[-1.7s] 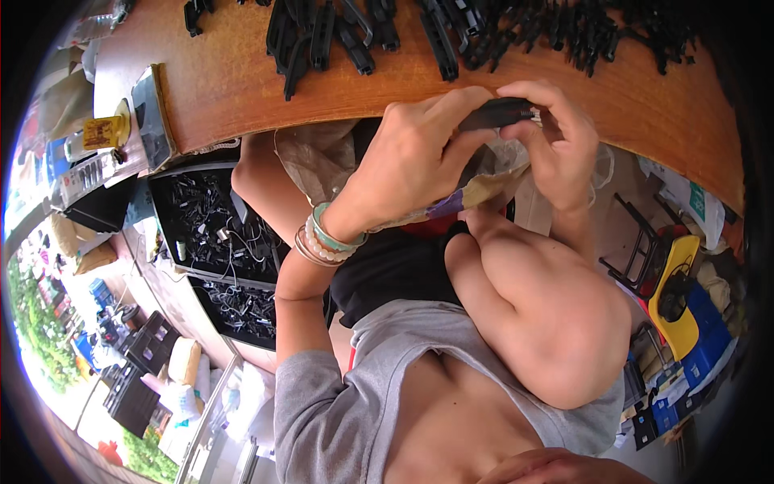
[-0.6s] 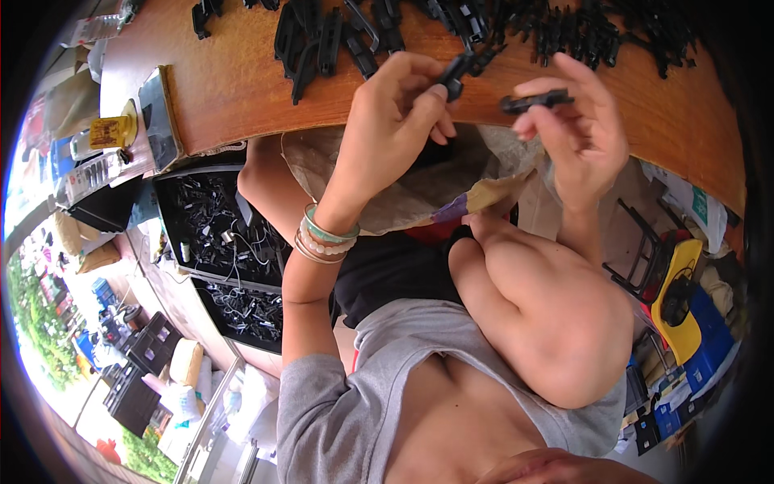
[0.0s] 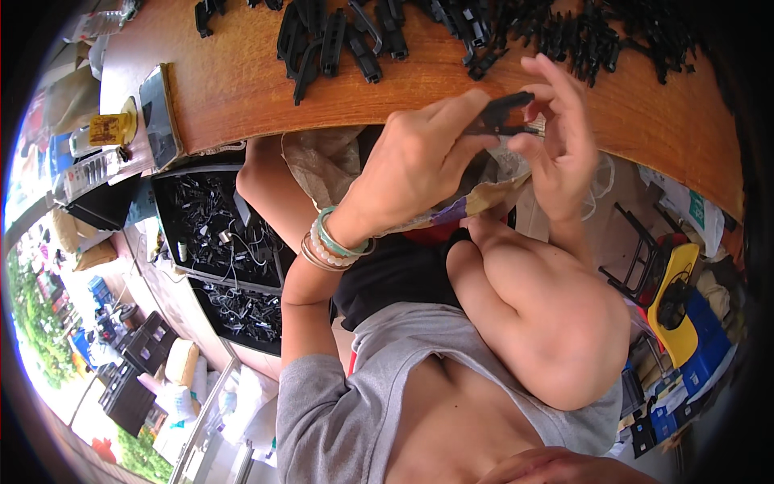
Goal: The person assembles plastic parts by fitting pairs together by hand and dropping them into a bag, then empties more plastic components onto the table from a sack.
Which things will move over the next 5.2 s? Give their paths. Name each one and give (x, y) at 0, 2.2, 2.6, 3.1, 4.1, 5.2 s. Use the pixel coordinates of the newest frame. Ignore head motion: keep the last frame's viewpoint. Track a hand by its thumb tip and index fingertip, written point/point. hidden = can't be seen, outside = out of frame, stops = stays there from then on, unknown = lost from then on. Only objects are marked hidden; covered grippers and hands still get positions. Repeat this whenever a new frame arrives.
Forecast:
black plastic housing: hidden hidden hidden (451, 41) (447, 62) (494, 116)
thin black plastic lever: hidden hidden hidden hidden (536, 76) (516, 127)
left hand: (485, 140)/(485, 95) (485, 138)/(493, 99) (459, 150)/(471, 115) (478, 92)/(466, 62) (434, 79)/(437, 67) (495, 144)/(489, 106)
right hand: (507, 119)/(518, 86) (517, 116)/(512, 89) (516, 114)/(507, 99) (527, 66)/(523, 46) (546, 80)/(556, 76) (518, 119)/(528, 111)

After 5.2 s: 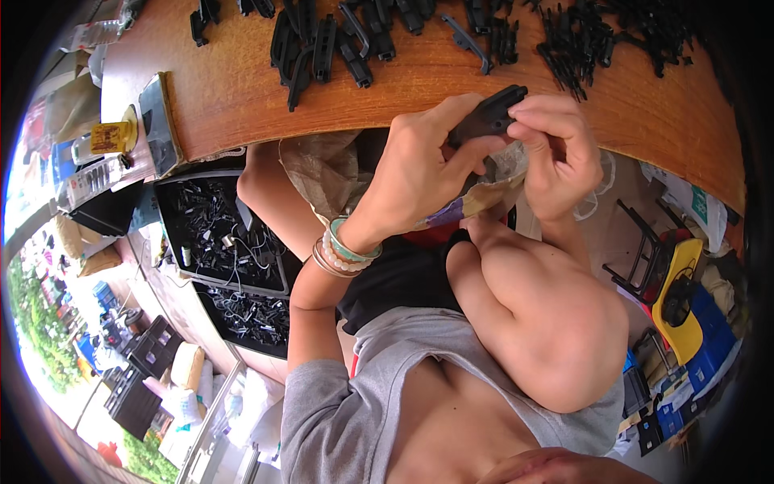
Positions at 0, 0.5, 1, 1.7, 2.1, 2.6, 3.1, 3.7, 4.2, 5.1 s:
black plastic housing: (486, 116) (491, 132) (485, 137) hidden hidden hidden hidden hidden hidden hidden
black plastic housing: (467, 42) (467, 42) (467, 42) (446, 46) (461, 67) (499, 108) (482, 132) hidden hidden hidden
thin black plastic lever: hidden hidden hidden (492, 58) (499, 118) (518, 125) (509, 136) hidden hidden hidden
black plastic housing: hidden hidden hidden hidden hidden hidden hidden (331, 50) (378, 69) (457, 131)
thin black plastic lever: hidden hidden hidden hidden (496, 52) (496, 52) (496, 52) (499, 57) (453, 118) (486, 131)
left hand: (489, 145)/(482, 107) (481, 155)/(481, 117) (479, 155)/(478, 119) (453, 68)/(437, 61) (443, 76)/(447, 62) (489, 132)/(492, 91) (473, 150)/(473, 115) (356, 60)/(335, 64) (379, 87)/(365, 88) (452, 145)/(453, 110)
right hand: (510, 119)/(519, 110) (492, 142)/(511, 107) (495, 142)/(510, 113) (516, 70)/(513, 58) (509, 108)/(512, 95) (514, 99)/(527, 70) (499, 140)/(500, 109) (481, 66)/(477, 43) (480, 111)/(471, 101) (478, 129)/(467, 98)

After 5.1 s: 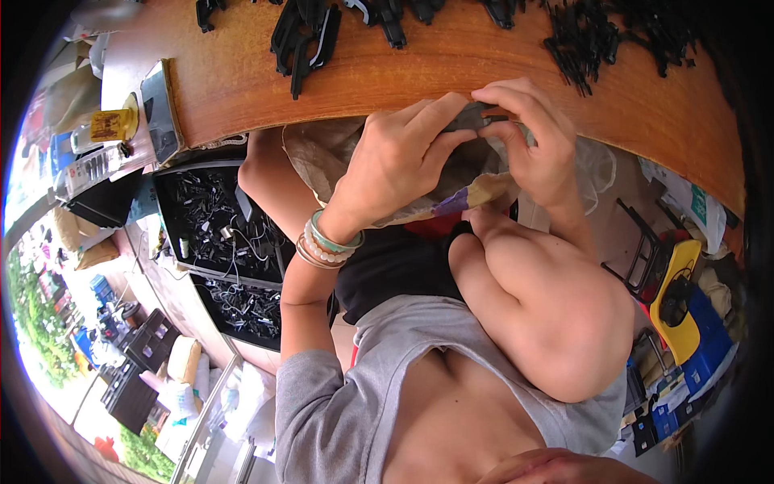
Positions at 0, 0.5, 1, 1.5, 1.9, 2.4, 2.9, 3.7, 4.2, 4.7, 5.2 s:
black plastic housing: (325, 36) (325, 36) (330, 38) (457, 76) (475, 94) (477, 110) hidden hidden hidden hidden hidden
thin black plastic lever: hidden hidden (536, 53) (471, 104) (501, 108) (504, 110) hidden hidden hidden hidden hidden
black plastic housing: hidden hidden hidden hidden hidden hidden hidden hidden (410, 78) (463, 107) (472, 122)
thin black plastic lever: hidden hidden hidden (560, 60) (560, 60) (560, 60) (555, 59) (477, 91) (484, 103) (497, 112) (492, 124)
left hand: (460, 132)/(462, 98) (442, 142)/(430, 118) (340, 38)/(328, 39) (450, 80)/(454, 71) (469, 121)/(467, 74) (471, 131)/(476, 88) (400, 31)/(381, 20) (405, 12)/outside (417, 76)/(402, 61) (466, 125)/(464, 95) (458, 139)/(464, 99)
right hand: (485, 118)/(477, 86) (526, 104)/(531, 83) (533, 67)/(538, 58) (480, 106)/(482, 88) (491, 98)/(494, 69) (487, 117)/(488, 86) (555, 65)/(567, 55) (486, 97)/(487, 85) (489, 108)/(490, 92) (485, 120)/(488, 104) (483, 129)/(475, 96)

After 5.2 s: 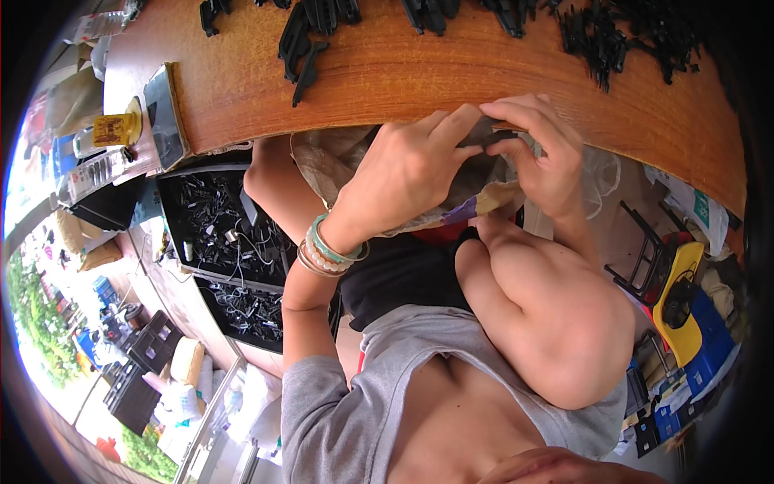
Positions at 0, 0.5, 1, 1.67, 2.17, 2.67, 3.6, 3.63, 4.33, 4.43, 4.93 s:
black plastic housing: (481, 133) (479, 129) (460, 137) hidden hidden hidden hidden hidden hidden hidden hidden
left hand: (468, 150)/(474, 110) (467, 146)/(472, 108) (459, 156)/(454, 117) outside outside (567, 142)/(598, 91) outside outside outside outside unknown
right hand: (492, 139)/(485, 107) (496, 131)/(484, 107) (477, 143)/(473, 113) outside outside outside (452, 18)/outside (409, 80)/(390, 44) (303, 95)/(293, 64) (301, 87)/(281, 54) (292, 52)/(265, 19)

